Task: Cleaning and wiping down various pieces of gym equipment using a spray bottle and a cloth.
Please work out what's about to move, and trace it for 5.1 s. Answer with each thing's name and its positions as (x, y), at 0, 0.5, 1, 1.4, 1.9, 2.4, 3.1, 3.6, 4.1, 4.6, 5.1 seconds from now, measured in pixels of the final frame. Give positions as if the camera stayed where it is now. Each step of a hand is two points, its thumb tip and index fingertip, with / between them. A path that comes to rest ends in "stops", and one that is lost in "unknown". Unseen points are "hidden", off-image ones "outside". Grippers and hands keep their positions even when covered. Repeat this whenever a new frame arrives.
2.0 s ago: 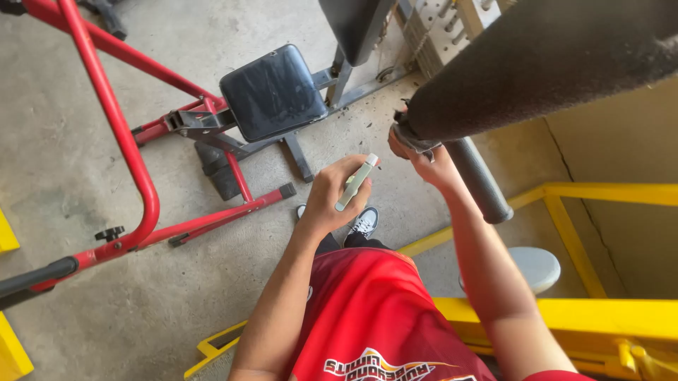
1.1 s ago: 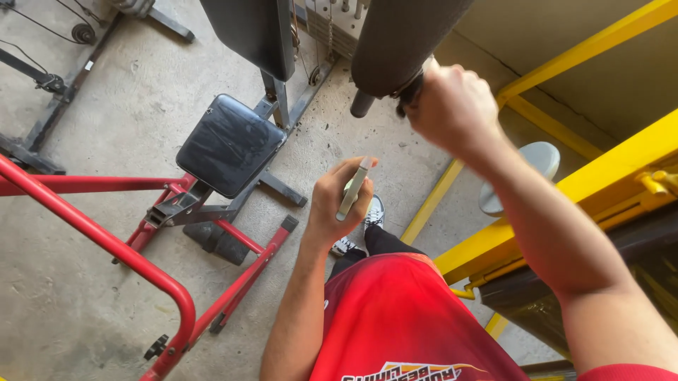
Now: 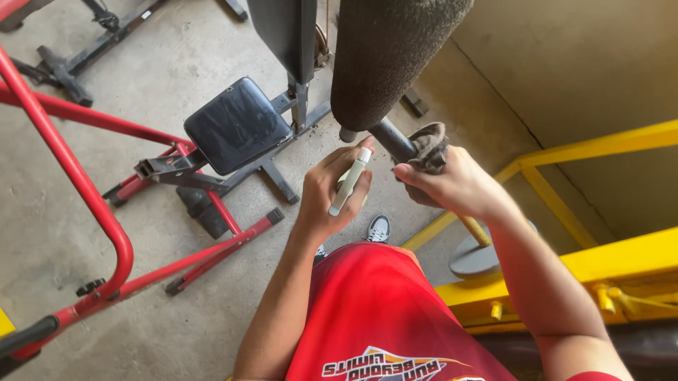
green spray bottle: (350, 183) (360, 179) (362, 176) (344, 202) (296, 219) (255, 224) (303, 200) (327, 193) (237, 267) (153, 351) (137, 367)
dark gray cloth: (428, 150) (417, 134) (413, 141) (456, 113) (362, 65) (325, 136) (402, 78) (450, 181) (277, 226) (169, 290) (135, 277)
left hand: (364, 170)/(369, 150) (364, 170)/(371, 136) (367, 173)/(372, 134) (357, 178)/(364, 164) (309, 198)/(316, 176) (270, 204)/(277, 185) (320, 179)/(329, 162) (337, 179)/(343, 161) (240, 254)/(230, 239) (150, 343)/(137, 331) (132, 358)/(118, 345)
right hand: (398, 173)/(415, 180) (395, 164)/(402, 162) (384, 149)/(381, 147) (455, 93)/(438, 103) (367, 83)/(325, 39) (343, 120)/(324, 95) (380, 99)/(328, 86) (433, 184)/(416, 162) (271, 233)/(250, 225) (171, 299)/(149, 295) (137, 283)/(128, 282)

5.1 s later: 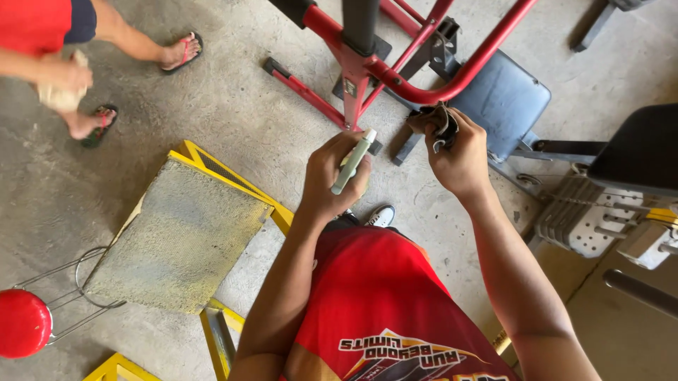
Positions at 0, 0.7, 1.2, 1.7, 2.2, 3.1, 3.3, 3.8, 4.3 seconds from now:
green spray bottle: (353, 163) (352, 108) (377, 155) (402, 201) (389, 190) (398, 234) (394, 194) (322, 114) (222, 23)
dark gray cloth: (435, 124) (453, 112) (441, 215) (439, 269) (397, 263) (404, 308) (421, 259) (391, 161) (298, 66)
left hand: (363, 157)/(369, 136) (365, 110)/(378, 100) (388, 161)/(403, 163) (408, 210)/(423, 216) (394, 202)/(406, 212) (403, 244)/(414, 252) (397, 201)/(415, 204) (328, 118)/(348, 116) (227, 29)/(247, 22)
right hand: (428, 126)/(426, 116) (449, 112)/(444, 103) (435, 214)/(436, 205) (435, 263)/(440, 258) (395, 260)/(403, 258) (404, 301)/(410, 299) (420, 254)/(425, 250) (386, 158)/(388, 148) (291, 65)/(295, 56)

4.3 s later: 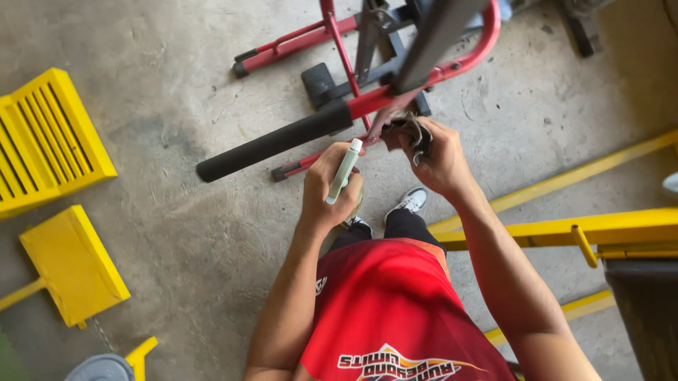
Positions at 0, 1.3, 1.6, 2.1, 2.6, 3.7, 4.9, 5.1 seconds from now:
green spray bottle: (344, 175) (163, 267) (104, 288) (137, 251) (184, 235) (293, 214) (372, 186) (371, 188)
dark gray cloth: (408, 133) (190, 207) (120, 220) (188, 180) (224, 169) (378, 170) (429, 157) (421, 152)
left hand: (351, 173)/(357, 153) (165, 264)/(156, 249) (106, 284)/(98, 267) (140, 252)/(144, 233) (189, 231)/(180, 213) (295, 218)/(302, 198) (368, 190)/(370, 179) (367, 191)/(368, 177)
right hand: (403, 139)/(398, 130) (193, 213)/(180, 210) (121, 227)/(108, 218) (189, 177)/(167, 162) (222, 167)/(193, 147) (377, 168)/(374, 160) (432, 151)/(429, 147) (424, 145)/(419, 143)

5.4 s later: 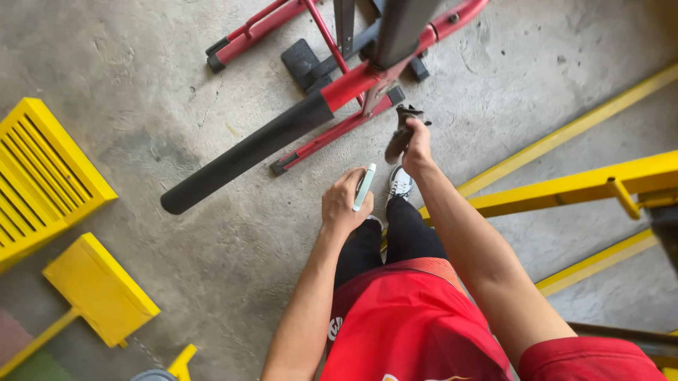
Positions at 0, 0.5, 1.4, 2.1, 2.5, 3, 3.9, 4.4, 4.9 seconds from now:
green spray bottle: (363, 188) (375, 165) (375, 141) (365, 142) (363, 141) (364, 141) (363, 153) (370, 167) (320, 215)
dark gray cloth: (403, 131) (388, 87) (378, 95) (381, 85) (373, 100) (371, 112) (373, 108) (381, 99) (340, 148)
left hand: (362, 189)/(364, 170) (376, 162)/(379, 146) (376, 134)/(377, 123) (368, 136)/(368, 126) (364, 136)/(365, 125) (371, 137)/(369, 127) (365, 147)/(363, 137) (372, 158)/(371, 144) (319, 203)/(318, 187)
right hand: (411, 121)/(406, 125) (383, 100)/(386, 89) (374, 102)/(375, 89) (377, 101)/(383, 80) (369, 110)/(380, 92) (364, 119)/(361, 115) (367, 114)/(363, 111) (376, 106)/(367, 101) (347, 150)/(342, 139)

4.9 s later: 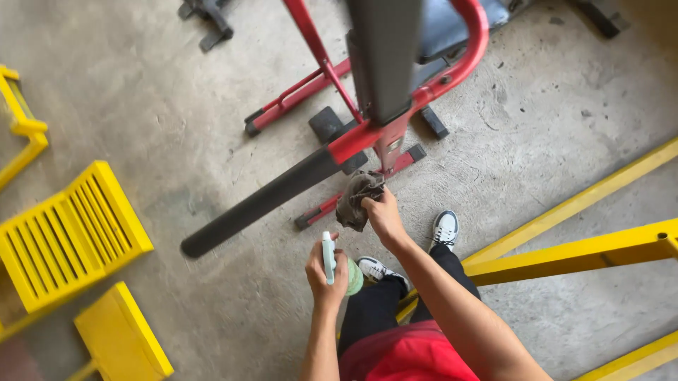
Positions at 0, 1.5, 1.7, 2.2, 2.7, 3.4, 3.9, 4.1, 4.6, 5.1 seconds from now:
green spray bottle: (336, 265) (101, 316) (86, 300) (63, 239) (47, 154) (92, 78) (208, 30) (230, 23) (252, 31) (262, 43)
dark gray cloth: (358, 199) (153, 241) (151, 227) (145, 177) (168, 116) (203, 57) (285, 6) outside (307, 7) (321, 47)
left hand: (336, 252)/(335, 236) (98, 296)/(99, 287) (84, 285)/(90, 270) (49, 216)/(71, 208) (46, 132)/(65, 130) (100, 68)/(111, 59) (219, 25)/(225, 19) (240, 19)/(245, 16) (261, 28)/(265, 23) (272, 40)/(275, 35)
right hand: (365, 201)/(361, 190) (158, 244)/(154, 231) (155, 233)/(155, 220) (145, 183)/(146, 171) (170, 117)/(171, 114) (203, 61)/(207, 53) (280, 17)/(288, 5) outside (305, 14)/(309, 0) (320, 49)/(318, 47)

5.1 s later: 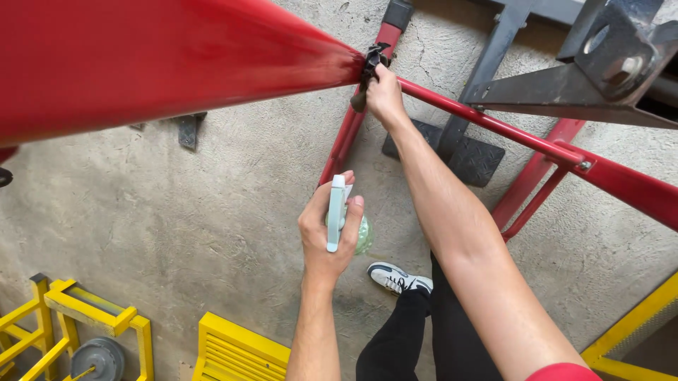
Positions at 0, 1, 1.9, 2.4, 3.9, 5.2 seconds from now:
green spray bottle: (342, 218) (348, 194) (296, 300) (284, 343) outside outside
dark gray cloth: (371, 70) (373, 75) (315, 96) (269, 115) (288, 358) outside
left hand: (356, 199)/(347, 177) (359, 176)/(351, 158) (306, 278)/(295, 245) (292, 318)/(285, 283) outside outside
right hand: (372, 76)/(364, 73) (373, 82)/(367, 81) (321, 100)/(310, 61) (279, 115)/(270, 88) (283, 360)/(272, 340) outside

